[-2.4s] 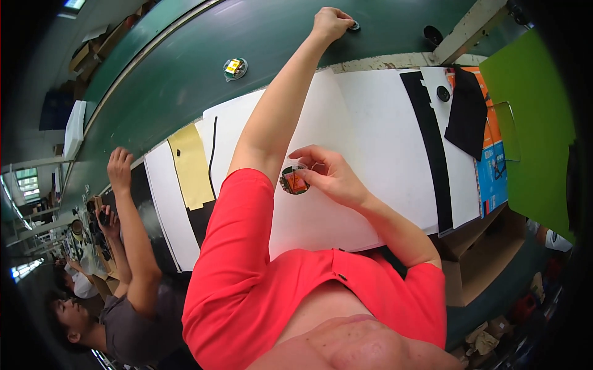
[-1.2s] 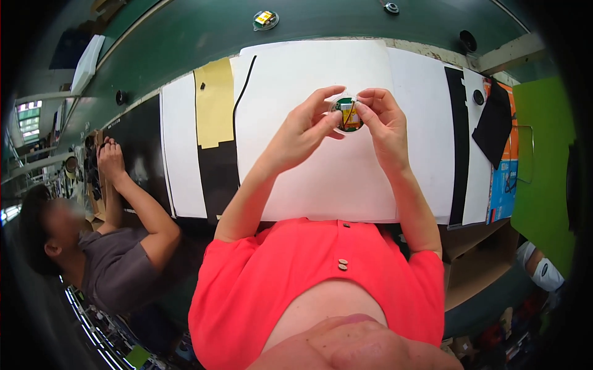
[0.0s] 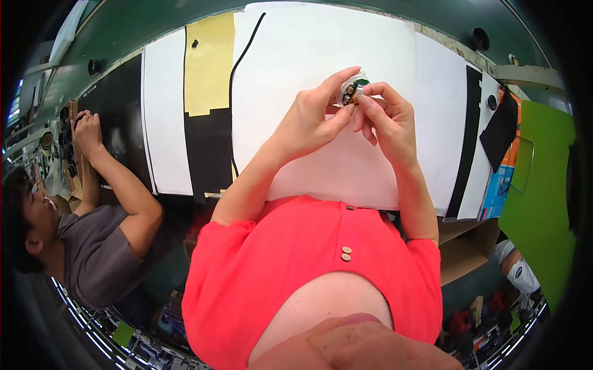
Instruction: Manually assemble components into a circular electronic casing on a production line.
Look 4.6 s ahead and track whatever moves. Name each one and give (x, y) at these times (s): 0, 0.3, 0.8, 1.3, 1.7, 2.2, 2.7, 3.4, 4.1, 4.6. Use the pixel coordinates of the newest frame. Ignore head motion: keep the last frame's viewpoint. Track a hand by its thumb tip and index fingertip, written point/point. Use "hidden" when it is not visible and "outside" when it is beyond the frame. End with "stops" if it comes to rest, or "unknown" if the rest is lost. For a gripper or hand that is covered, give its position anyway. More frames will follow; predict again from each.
round circuit board assembly with yellow battery: (354, 91) (353, 91) (359, 94) (361, 97) (362, 100) (362, 98) (359, 97) (360, 100) (354, 108) (358, 112)
left hand: (349, 107)/(356, 70) (341, 96)/(356, 71) (344, 98)/(357, 79) (344, 100)/(362, 84) (345, 102)/(364, 85) (346, 103)/(364, 85) (346, 100)/(359, 85) (348, 104)/(362, 87) (351, 104)/(361, 86) (351, 110)/(366, 88)
right hand: (364, 98)/(359, 100) (361, 102)/(359, 107) (362, 106)/(361, 110) (364, 110)/(366, 112) (365, 114)/(367, 115) (364, 108)/(363, 111) (362, 105)/(362, 110) (362, 108)/(364, 112) (366, 101)/(366, 89) (360, 102)/(367, 92)

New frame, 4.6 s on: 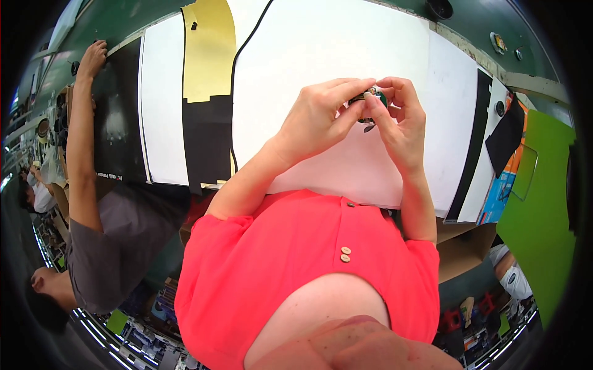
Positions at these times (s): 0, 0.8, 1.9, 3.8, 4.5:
round circuit board assembly with yellow battery: (370, 106) (371, 107) (363, 105) outside outside
round circuit board assembly with yellow battery: (498, 43) (498, 43) (498, 43) (498, 43) (461, 5)
left hand: (361, 104)/(377, 82) (360, 101)/(374, 85) (353, 98)/(362, 68) (212, 62)/(211, 58) (208, 101)/(205, 101)
right hand: (370, 96)/(378, 86) (377, 96)/(379, 85) (370, 100)/(372, 83) (441, 49)/(447, 45) (441, 2)/(465, 16)

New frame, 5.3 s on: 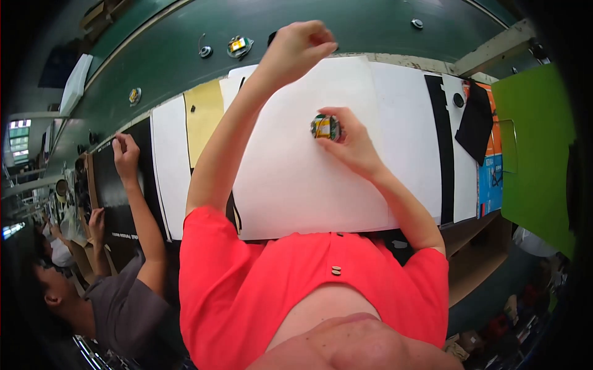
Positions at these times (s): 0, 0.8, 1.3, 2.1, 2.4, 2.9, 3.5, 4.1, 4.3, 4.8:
round circuit board assembly with yellow battery: (325, 128) (347, 128) (345, 128) (355, 111) (297, 121) (267, 122) (272, 125) (278, 124) stops
small round speaker with wire: (417, 23) (408, 24) (400, 21) (389, 19) (389, 19) (389, 19) (389, 19) hidden hidden hidden
left hand: (333, 48)/(328, 47) (399, 18)/(396, 19) (398, 19)/(393, 21) (319, 122)/(319, 98) (313, 130)/(312, 107) (311, 133)/(310, 110) (309, 133)/(308, 115) (313, 136)/(309, 116) (314, 137)/(309, 116) (315, 140)/(313, 118)
right hand: (323, 139)/(324, 113) (316, 148)/(320, 123) (315, 148)/(320, 122) (338, 121)/(339, 101) (324, 118)/(324, 109) (320, 124)/(319, 120) (320, 127)/(321, 128) (321, 130)/(322, 134) stops

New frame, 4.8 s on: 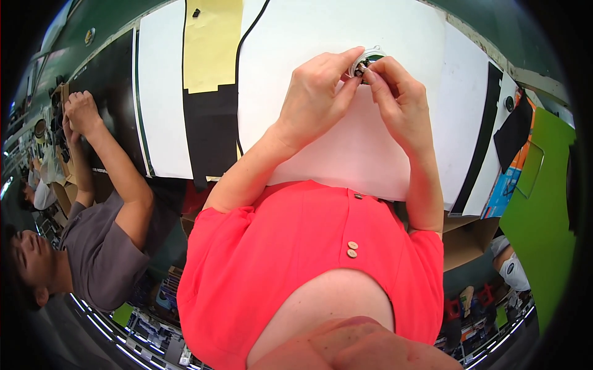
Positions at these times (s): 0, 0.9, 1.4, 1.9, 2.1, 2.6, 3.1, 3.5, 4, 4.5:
round circuit board assembly with yellow battery: (368, 65) (365, 68) (366, 79) (368, 83) (370, 86) (366, 88) (367, 91) (364, 91) stops
left hand: (356, 79)/(361, 53) (349, 75)/(362, 49) (359, 80)/(374, 55) (360, 74)/(371, 59) (359, 74)/(368, 61) (355, 74)/(363, 65) (357, 81)/(365, 68) stops
right hand: (371, 75)/(371, 77) (384, 66)/(386, 53) (376, 69)/(373, 56) (375, 68)/(371, 59) (376, 66)/(373, 60) (373, 74)/(367, 57) (376, 75)/(365, 62) (376, 75)/(363, 59) (375, 77)/(362, 61) (369, 77)/(359, 62)

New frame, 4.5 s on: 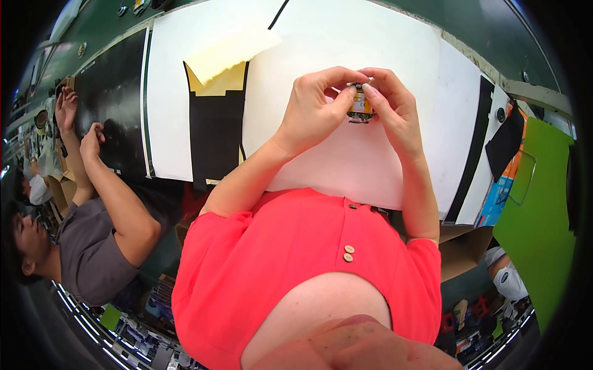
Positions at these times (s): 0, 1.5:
round circuit board assembly with yellow battery: (360, 102) outside
left hand: (351, 92)/(365, 83) outside
right hand: (368, 89)/(359, 76) (378, 75)/(372, 66)

